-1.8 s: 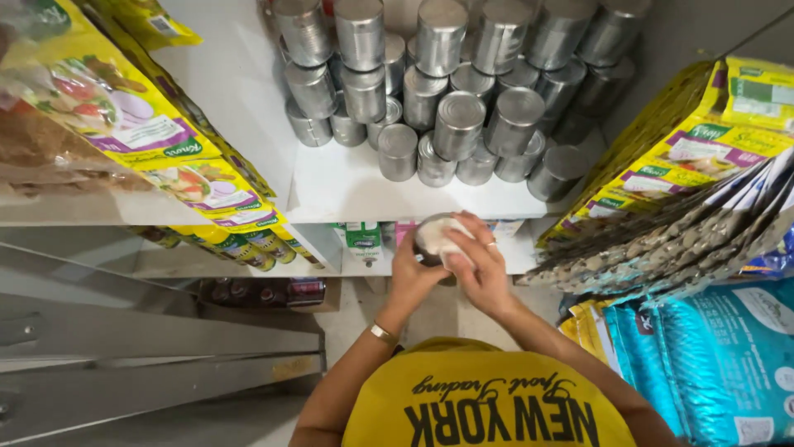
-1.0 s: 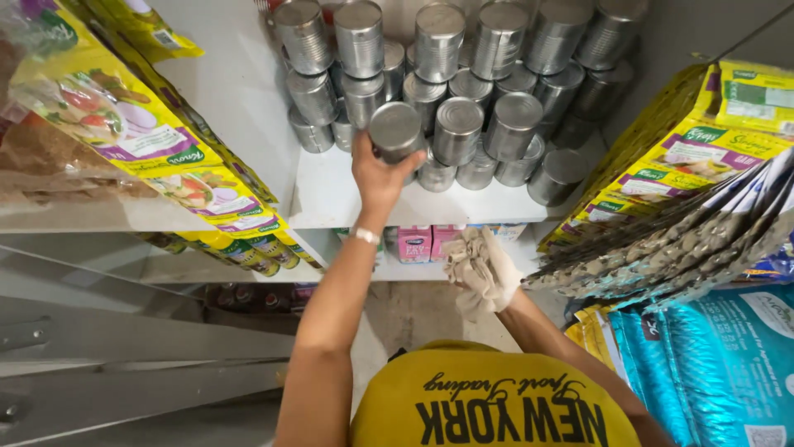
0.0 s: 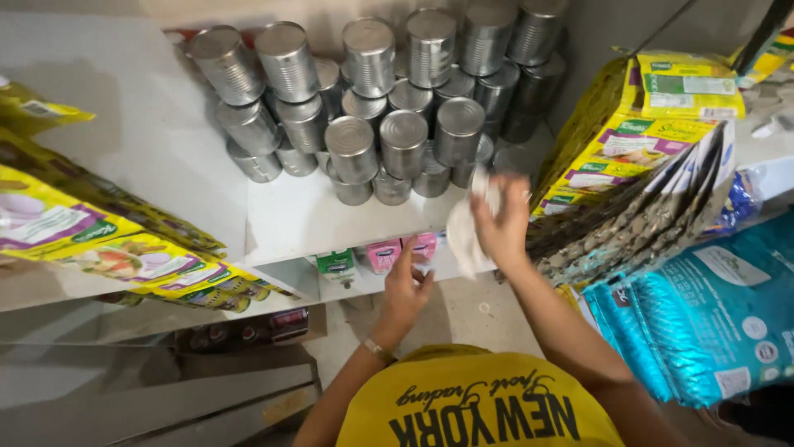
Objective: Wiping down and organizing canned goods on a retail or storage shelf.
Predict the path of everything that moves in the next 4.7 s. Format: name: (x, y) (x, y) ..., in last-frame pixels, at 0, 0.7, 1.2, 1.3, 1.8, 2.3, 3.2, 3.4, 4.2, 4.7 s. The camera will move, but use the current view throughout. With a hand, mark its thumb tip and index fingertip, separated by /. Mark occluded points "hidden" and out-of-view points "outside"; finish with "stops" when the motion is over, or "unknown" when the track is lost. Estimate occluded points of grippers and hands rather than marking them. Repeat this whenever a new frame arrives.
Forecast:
silver tin can: (512, 165) (471, 230) (436, 287) (429, 307) (426, 305) (409, 303) (394, 297) (379, 283) (400, 290) (382, 268)
white cleaning cloth: (470, 226) (496, 176) (459, 282) (449, 304) (428, 282) (423, 319) (422, 149) (444, 237) (426, 261) (425, 313)
left hand: (434, 273)/(413, 236) (418, 294)/(408, 254) (437, 308)/(415, 250) (446, 333)/(423, 255) (447, 339)/(416, 265) (432, 318)/(391, 259) (419, 330)/(362, 266) (412, 306)/(371, 263) (418, 303)/(390, 268) (421, 292)/(361, 260)
right hand: (476, 199)/(488, 186) (490, 181)/(508, 150) (455, 304)/(450, 251) (444, 329)/(433, 271) (423, 287)/(430, 247) (417, 298)/(415, 279) (417, 167)/(422, 141) (429, 231)/(441, 209) (426, 254)/(404, 250) (419, 273)/(398, 275)

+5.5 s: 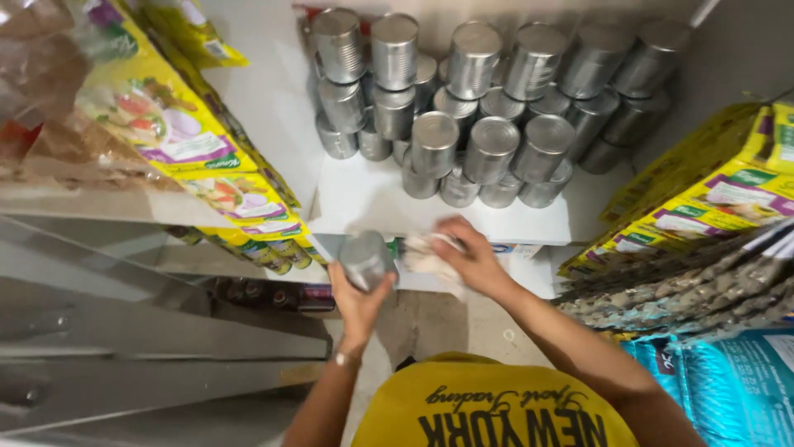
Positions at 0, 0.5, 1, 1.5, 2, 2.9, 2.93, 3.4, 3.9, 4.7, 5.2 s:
silver tin can: (366, 261) (336, 332) (346, 322) (354, 312) (342, 319) (338, 324) (339, 322) (346, 323) (336, 330) (332, 336) (350, 321)
white cleaning cloth: (429, 255) (343, 187) (334, 199) (363, 183) (327, 152) (305, 156) (306, 160) (306, 160) hidden hidden (288, 113)
left hand: (393, 274)/(356, 254) (367, 338)/(332, 329) (372, 332)/(342, 314) (381, 324)/(350, 304) (372, 329)/(340, 311) (369, 336)/(335, 319) (370, 336)/(337, 319) (375, 336)/(342, 315) (366, 338)/(332, 320) (360, 342)/(328, 330) (378, 332)/(346, 312)
right hand: (438, 245)/(436, 236) (342, 196)/(338, 166) (338, 207)/(329, 201) (369, 179)/(359, 166) (335, 166)/(334, 143) (320, 178)/(307, 165) (320, 179)/(307, 166) (317, 179)/(305, 170) (280, 5)/outside outside (306, 153)/(290, 141)

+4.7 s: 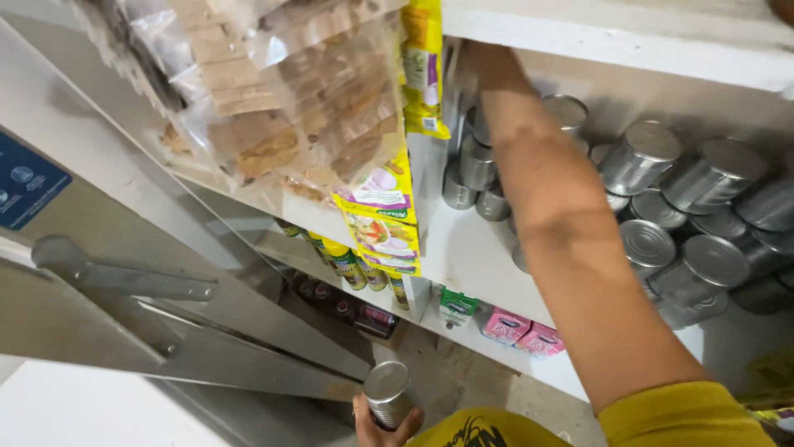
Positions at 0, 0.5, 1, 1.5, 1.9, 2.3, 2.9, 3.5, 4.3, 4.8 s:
silver tin can: (388, 394) (417, 393) (418, 401) (429, 401) (431, 403) (443, 402) (476, 292) (484, 267) (481, 257) (481, 257)
white cleaning cloth: hidden (420, 175) (439, 224) (469, 228) (461, 229) (486, 294) (569, 326) (652, 354) (699, 379) (690, 326)
hanging bunch of yellow seasoning packets: (772, 397) (772, 397) (772, 397) (772, 397) (772, 397) (772, 397) (772, 397) (772, 397) outside outside
left hand: (416, 412)/(386, 386) (443, 417)/(415, 381) (446, 426)/(418, 390) (454, 428)/(426, 388) (455, 433)/(428, 392) (465, 431)/(438, 390) (500, 316)/(465, 278) (500, 289)/(459, 248) outside outside
right hand: (459, 19)/(457, 15) (423, 214)/(414, 201) (431, 244)/(427, 231) (465, 257)/(459, 249) (458, 258)/(453, 252) (495, 329)/(481, 312) (583, 358)/(567, 339) (653, 371)/(655, 361) (682, 412)/(706, 388) (680, 331)/(685, 311)

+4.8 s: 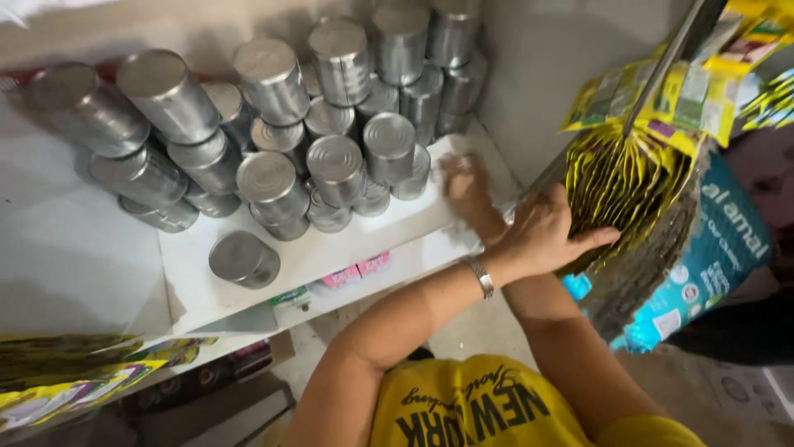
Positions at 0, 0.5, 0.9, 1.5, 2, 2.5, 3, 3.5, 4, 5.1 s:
white cleaning cloth: (449, 174) (468, 128) (470, 141) (469, 137) (469, 134) (492, 166) (465, 213) (482, 189) (505, 157) outside
hanging bunch of yellow seasoning packets: (630, 180) (635, 179) (624, 177) (650, 190) (650, 183) (662, 177) (659, 193) (654, 186) (640, 190) (633, 167)
left hand: (613, 237)/(559, 200) (612, 241)/(556, 201) (610, 233)/(556, 196) (632, 240)/(576, 203) (633, 237)/(575, 202) (635, 240)/(580, 196) (639, 234)/(584, 191) (626, 232)/(573, 178) (565, 209)/(538, 172) outside
right hand: (446, 182)/(440, 165) (472, 129)/(477, 108) (473, 158)/(476, 138) (485, 196)/(487, 186) (460, 162)/(470, 136) (470, 173)/(478, 167) (484, 214)/(472, 200) (526, 191)/(531, 157) (570, 200)/(553, 157) (549, 173)/(540, 156)

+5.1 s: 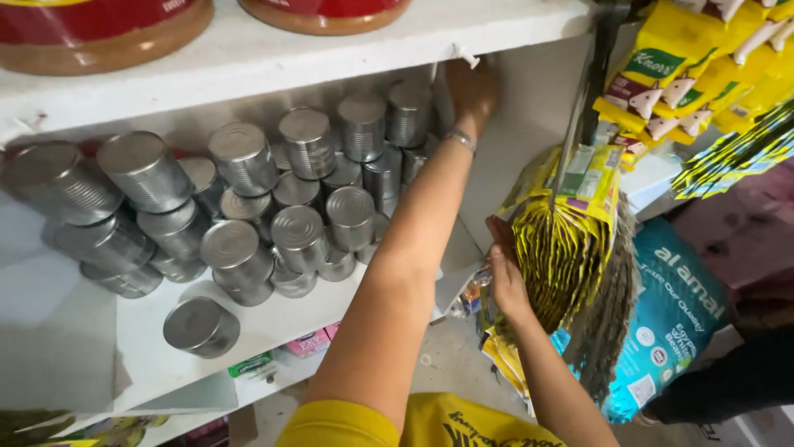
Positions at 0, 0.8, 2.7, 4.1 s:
white cleaning cloth: (449, 68) (443, 223) hidden hidden
hanging bunch of yellow seasoning packets: (564, 248) (562, 255) (550, 239) (526, 251)
left hand: (463, 49)/(475, 41) (460, 243)/(464, 232) unknown
right hand: (498, 252)/(491, 236) (494, 250)/(485, 236) (475, 233)/(467, 225) (469, 233)/(461, 230)

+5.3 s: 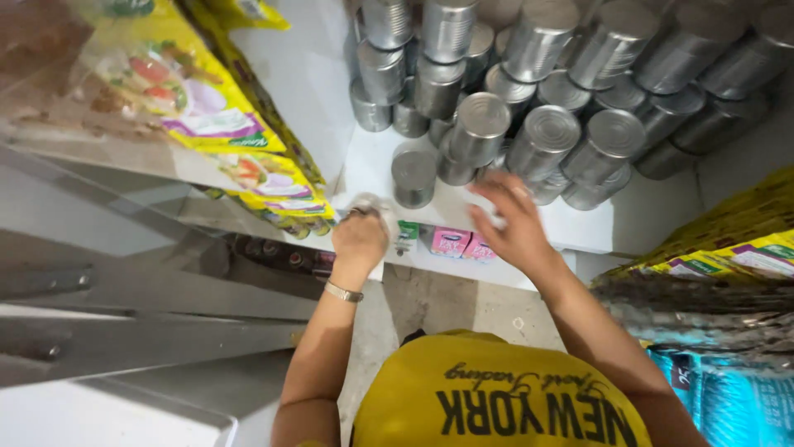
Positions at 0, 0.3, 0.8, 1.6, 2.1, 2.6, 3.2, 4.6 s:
silver tin can: (413, 179) (413, 178) (475, 257) (611, 271) (649, 309) (638, 301) (522, 259) (414, 182)
white cleaning cloth: (366, 211) (367, 150) (388, 136) (602, 212) (667, 175) (618, 226) (404, 214) (533, 311)
hanging bunch of yellow seasoning packets: (726, 242) (726, 242) (726, 242) outside outside outside (771, 220) (771, 220)
left hand: (371, 219)/(367, 207) (372, 174)/(369, 143) (401, 163)/(398, 140) (575, 238)/(597, 219) (674, 204)/(682, 183) (613, 256)/(634, 244) (398, 242)/(417, 225) (457, 270)/(455, 256)
right hand: (475, 213)/(474, 189) (411, 201)/(406, 149) (470, 282)/(476, 226) (622, 270)/(682, 261) (651, 315)/(738, 297) (636, 311)/(710, 279) (519, 273)/(566, 218) (543, 292)/(541, 285)

